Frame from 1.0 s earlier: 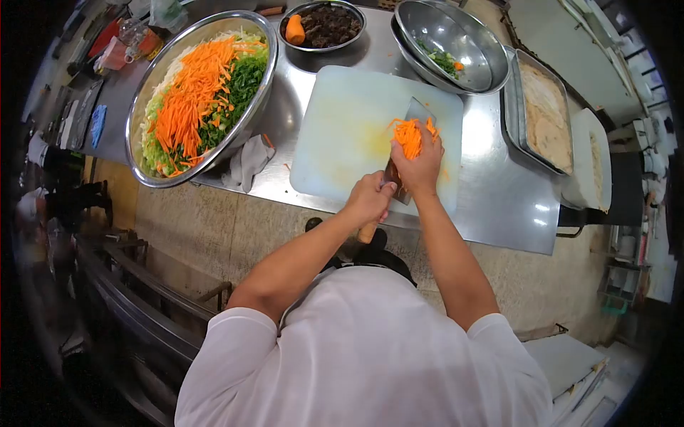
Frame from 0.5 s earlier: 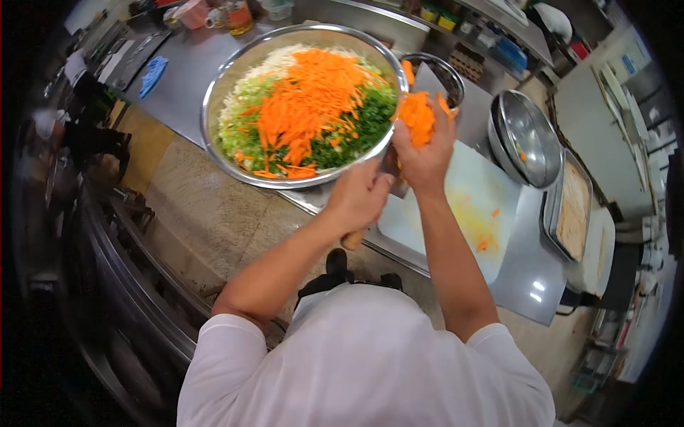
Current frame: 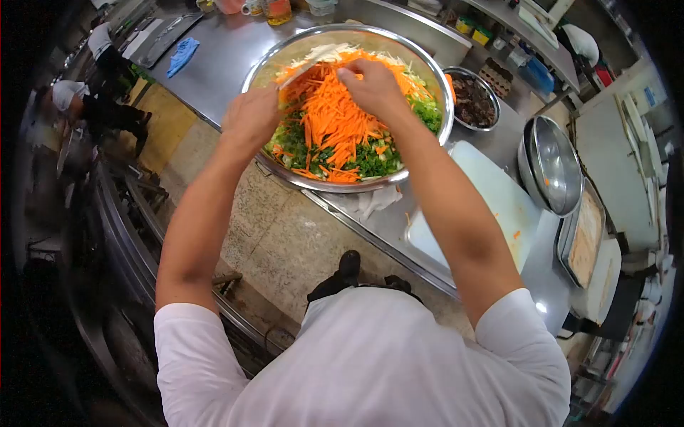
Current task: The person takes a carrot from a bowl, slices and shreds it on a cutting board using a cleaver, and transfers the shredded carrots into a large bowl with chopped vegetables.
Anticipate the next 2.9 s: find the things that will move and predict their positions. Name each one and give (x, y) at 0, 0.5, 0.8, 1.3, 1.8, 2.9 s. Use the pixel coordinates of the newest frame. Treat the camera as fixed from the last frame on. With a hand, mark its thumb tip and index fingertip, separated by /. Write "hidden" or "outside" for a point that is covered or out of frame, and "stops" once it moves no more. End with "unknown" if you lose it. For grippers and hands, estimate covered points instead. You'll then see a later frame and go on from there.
cleaver with wooden handle: (296, 79) (432, 183) (432, 205) (496, 223) (501, 250) (493, 216)
small clump of carrot scraps: (503, 263) (503, 263) (503, 263) (503, 263) (503, 263) (500, 212)
left hand: (270, 100)/(267, 94) (406, 208)/(400, 215) (416, 225)/(408, 230) (467, 249)/(465, 244) (481, 267)/(476, 261) (480, 250)/(479, 240)
right hand: (337, 66)/(349, 59) (526, 205)/(521, 205) (522, 256)/(530, 244) (516, 220)/(515, 207) (532, 240)/(530, 232) (519, 211)/(523, 185)

